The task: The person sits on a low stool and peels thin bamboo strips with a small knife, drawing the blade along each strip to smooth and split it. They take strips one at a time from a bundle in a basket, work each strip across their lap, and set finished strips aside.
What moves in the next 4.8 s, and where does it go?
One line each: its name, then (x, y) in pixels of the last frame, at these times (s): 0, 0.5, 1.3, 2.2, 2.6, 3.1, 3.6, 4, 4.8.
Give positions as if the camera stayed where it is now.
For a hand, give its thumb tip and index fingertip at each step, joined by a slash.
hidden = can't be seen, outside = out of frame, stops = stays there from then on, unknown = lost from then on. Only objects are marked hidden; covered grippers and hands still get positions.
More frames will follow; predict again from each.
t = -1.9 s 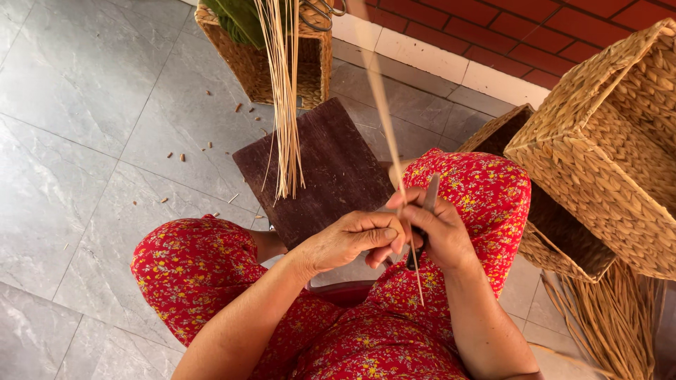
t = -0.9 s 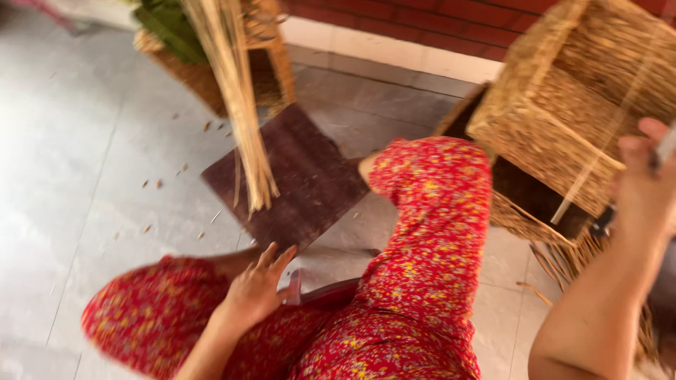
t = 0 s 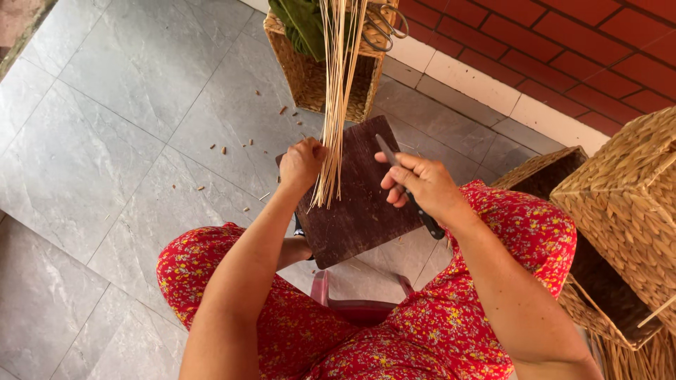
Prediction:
small black-handled knife: (409, 187) (409, 188) (414, 188) (460, 169) (552, 146) (384, 213) (381, 213) (396, 210) (392, 216)
thin bamboo strip: hidden (326, 92) (380, 139) (401, 167) (340, 176) (360, 154) (386, 159) (402, 164) (402, 166)
left hand: (331, 142)/(323, 143) (322, 135)/(319, 140) (350, 191)/(352, 193) (336, 214)/(336, 217) (299, 223)/(303, 225) (328, 207)/(335, 206) (335, 210)/(343, 207) (328, 217)/(334, 217) (334, 217)/(341, 216)
right hand: (393, 170)/(380, 156) (391, 172)/(378, 160) (401, 169)/(386, 142) (457, 148)/(443, 128) (568, 118)/(564, 93) (367, 201)/(349, 170) (365, 202)/(348, 181) (385, 194)/(368, 178) (375, 204)/(358, 189)

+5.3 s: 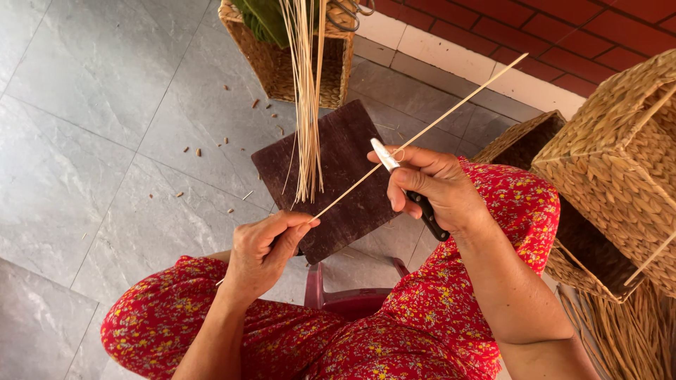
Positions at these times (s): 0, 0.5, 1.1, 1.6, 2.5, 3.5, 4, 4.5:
small black-handled knife: (410, 189) (471, 153) (493, 146) (389, 209) (430, 185) (511, 145) (490, 147) (435, 181)
thin bamboo strip: (372, 171) (349, 184) (316, 151) (379, 156) (394, 164) (362, 153) (374, 170) (363, 146)
left hand: (305, 225)/(311, 221) (287, 225)/(291, 220) (275, 206)/(283, 203) (330, 206)/(335, 203) (322, 220)/(329, 220) (300, 211)/(306, 209) (306, 219)/(312, 215) (306, 207)/(311, 206)
right hand: (397, 171)/(376, 157) (469, 130)/(453, 110) (511, 107)/(489, 92) (371, 194)/(349, 163) (419, 165)/(401, 149) (528, 119)/(516, 81) (500, 122)/(514, 79) (431, 160)/(408, 129)

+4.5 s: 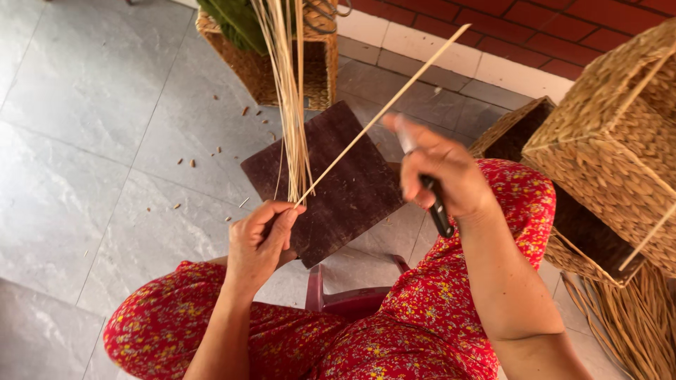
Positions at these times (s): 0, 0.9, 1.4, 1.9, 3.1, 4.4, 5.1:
small black-handled knife: (424, 176) (412, 181) (471, 154) (535, 124) (476, 145) (416, 177) (381, 209)
thin bamboo strip: (349, 146) (368, 161) (362, 174) (327, 140) (361, 169) (356, 142) (395, 143)
left hand: (295, 212)/(301, 210) (299, 226)/(305, 224) (281, 231)/(285, 228) (238, 216)/(246, 213) (278, 222)/(287, 223) (285, 172)/(285, 155) (329, 202)/(331, 197)
right hand: (417, 155)/(393, 125) (402, 161)/(381, 138) (469, 128)/(453, 101) (543, 88)/(532, 64) (480, 120)/(469, 90) (414, 155)/(401, 121) (363, 191)/(340, 172)

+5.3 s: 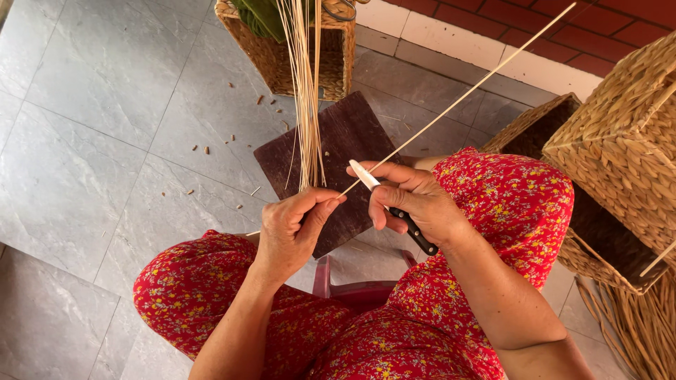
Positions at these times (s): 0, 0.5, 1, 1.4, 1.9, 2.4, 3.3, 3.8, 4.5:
small black-handled knife: (393, 207) (430, 180) (420, 192) (464, 167) (567, 126) (502, 103) (414, 99) (438, 113) (440, 118)
thin bamboo strip: (412, 139) (406, 147) (380, 170) (365, 183) (344, 157) (374, 80) (393, 16) (392, 94) (359, 71)
left hand: (335, 201)/(338, 197) (326, 207)/(331, 203) (345, 199)/(346, 195) (334, 206)/(336, 201) (302, 191)/(307, 187) (289, 154)/(288, 139) (356, 62)/(350, 49) (370, 116)/(364, 111) (320, 114)/(314, 112)
right hand: (378, 187)/(356, 166) (423, 157)/(403, 134) (409, 170)/(387, 150) (459, 145)/(442, 119) (594, 74)/(573, 68) (516, 61)/(503, 60) (393, 83)/(373, 47) (429, 88)/(415, 69) (434, 95)/(419, 73)

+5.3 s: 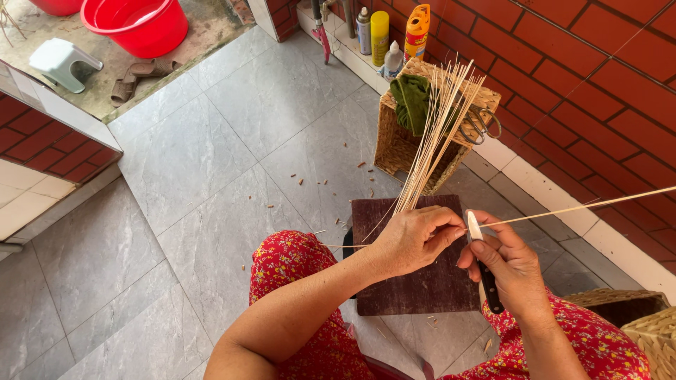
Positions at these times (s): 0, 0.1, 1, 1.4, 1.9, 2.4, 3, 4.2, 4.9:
small black-handled knife: (484, 262) (485, 262) (483, 271) (544, 264) (538, 263) (567, 265) (492, 265) (537, 254) (635, 262)
thin bamboo strip: (496, 223) (497, 224) (519, 231) (484, 226) (477, 233) (462, 211) (472, 230) (453, 206) (454, 211)
left hand: (460, 233)/(460, 225) (460, 233)/(460, 227) (450, 244)/(452, 242) (433, 237)/(436, 238) (424, 239)/(427, 240) (415, 226)/(418, 228) (430, 239)/(432, 239) (402, 221)/(404, 222) (402, 224)/(403, 225)
right hand: (476, 245)/(471, 217) (475, 244)/(469, 218) (481, 255)/(471, 235) (541, 246)/(534, 216) (541, 243)/(531, 219) (575, 245)/(572, 211) (485, 245)/(470, 223) (543, 232)/(557, 195) (661, 240)/outside

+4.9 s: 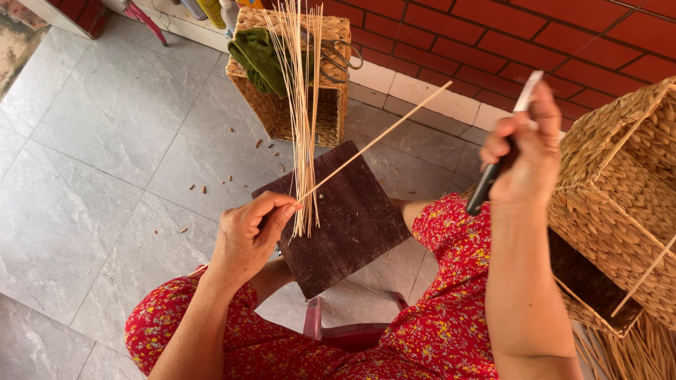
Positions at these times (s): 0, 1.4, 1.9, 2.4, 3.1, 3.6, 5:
small black-handled knife: (505, 144) (396, 200) (403, 196) (512, 143) (405, 194) (478, 157) (406, 196)
thin bamboo strip: (338, 169) (362, 183) (352, 189) (336, 159) (352, 184) (333, 153) (353, 192)
left hand: (293, 207)/(296, 206) (326, 212)/(329, 209) (320, 214)/(322, 212) (280, 205)/(286, 205) (315, 210)/(318, 207) (283, 202)/(287, 201) (323, 214)/(327, 209)
right hand: (517, 115)/(536, 88) (383, 180)/(366, 169) (394, 172)/(375, 162) (521, 111)/(513, 89) (397, 173)/(381, 156) (478, 132)/(466, 107) (403, 174)/(389, 161)

